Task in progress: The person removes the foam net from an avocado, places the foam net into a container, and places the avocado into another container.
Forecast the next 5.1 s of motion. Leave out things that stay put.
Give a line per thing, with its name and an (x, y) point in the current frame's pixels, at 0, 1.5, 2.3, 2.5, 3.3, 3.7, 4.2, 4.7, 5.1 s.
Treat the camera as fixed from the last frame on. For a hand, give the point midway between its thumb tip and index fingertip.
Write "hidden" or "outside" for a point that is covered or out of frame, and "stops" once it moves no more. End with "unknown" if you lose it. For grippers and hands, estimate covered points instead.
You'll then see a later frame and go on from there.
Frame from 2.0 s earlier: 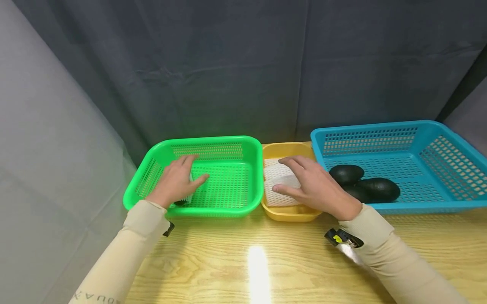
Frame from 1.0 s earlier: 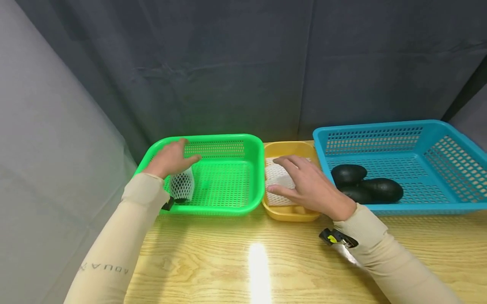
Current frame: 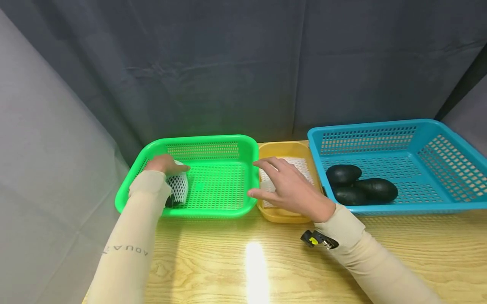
dark green avocado: (177, 187) (179, 178) (185, 169) (188, 166) (205, 161) (217, 162) (230, 164) (243, 172) (251, 179)
white foam net sleeve: (178, 183) (180, 176) (185, 167) (186, 165) (205, 161) (217, 162) (231, 163) (243, 172) (252, 179)
left hand: (190, 169) (195, 166) (203, 157) (206, 157) (224, 158) (233, 159) (244, 161) (257, 169) (264, 175)
right hand: (259, 178) (250, 184) (264, 181) (266, 182) (275, 183) (279, 183) (283, 184) (286, 184) (290, 187)

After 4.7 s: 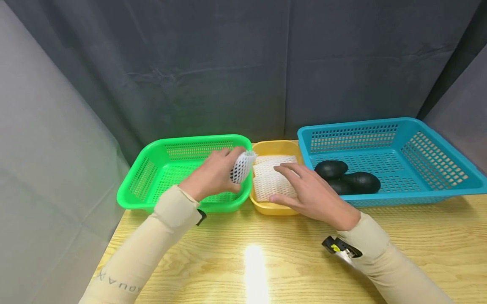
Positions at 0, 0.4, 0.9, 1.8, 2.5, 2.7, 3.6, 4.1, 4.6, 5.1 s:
dark green avocado: (238, 170) (247, 176) (260, 190) (272, 216) (274, 233) (275, 234) (277, 238) stops
white foam net sleeve: (240, 168) (249, 174) (263, 187) (276, 214) (277, 230) (278, 232) (280, 236) stops
left hand: (250, 168) (257, 174) (270, 187) (284, 212) (282, 228) (284, 229) (286, 236) stops
right hand: (279, 182) (283, 185) (286, 194) (290, 206) (286, 224) (287, 228) (293, 234) (296, 224) (294, 227) (292, 234)

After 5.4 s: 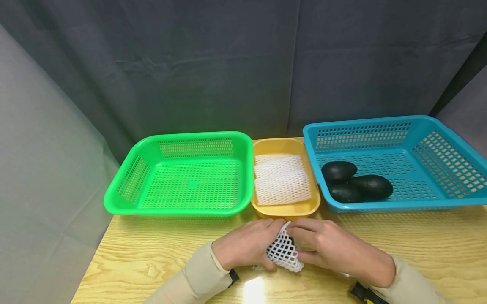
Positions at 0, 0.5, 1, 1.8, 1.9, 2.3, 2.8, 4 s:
dark green avocado: (279, 247) (279, 247) (279, 247) (279, 246) (279, 246) (279, 246) (281, 247) (288, 244)

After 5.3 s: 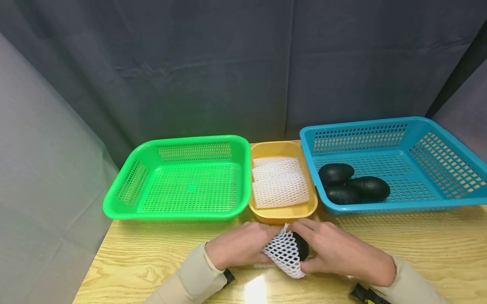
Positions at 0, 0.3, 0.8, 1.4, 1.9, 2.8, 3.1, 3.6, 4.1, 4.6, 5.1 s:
dark green avocado: (291, 247) (294, 248) (298, 250) (301, 250) (300, 252) (300, 252) (303, 252) (307, 252) stops
white foam net sleeve: (283, 251) (284, 251) (285, 251) (284, 251) (285, 253) (285, 253) (283, 251) (281, 249) (276, 244) (272, 240) (270, 231)
left hand: (290, 245) (287, 247) (282, 248) (283, 247) (287, 252) (286, 249) (286, 247) (280, 242) (276, 235) (272, 228) (268, 221)
right hand: (298, 246) (300, 247) (301, 249) (303, 250) (300, 252) (300, 249) (302, 248) (305, 250) stops

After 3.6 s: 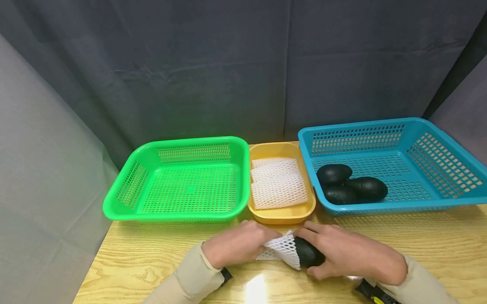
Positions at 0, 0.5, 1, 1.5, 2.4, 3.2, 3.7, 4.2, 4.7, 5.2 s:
white foam net sleeve: (280, 249) (275, 244) (272, 241) (270, 231) (286, 207) (297, 190) (302, 188) (298, 187) (299, 190) (292, 195)
left hand: (279, 242) (275, 236) (271, 229) (266, 221) (274, 201) (284, 185) (289, 180) (288, 180) (296, 190) (296, 186)

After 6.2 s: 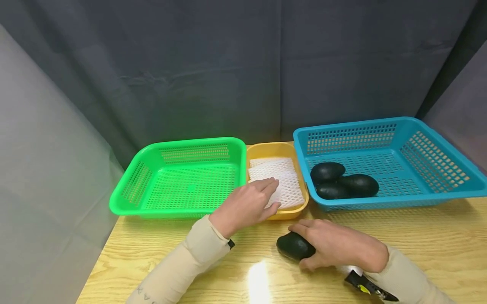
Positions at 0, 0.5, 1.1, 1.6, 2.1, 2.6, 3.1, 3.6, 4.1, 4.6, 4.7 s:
dark green avocado: (296, 247) (296, 246) (299, 242) (299, 239) (300, 236) (297, 227) (306, 214) (325, 196) (338, 182) (350, 173) (353, 172)
left hand: (285, 191) (288, 208) (295, 221) (299, 224) (303, 228) (303, 220) (309, 207) (316, 196) (324, 188) (333, 185) (333, 184)
right hand: (300, 244) (299, 244) (301, 239) (302, 236) (302, 232) (302, 224) (308, 212) (326, 194) (338, 182) (349, 173) (352, 171)

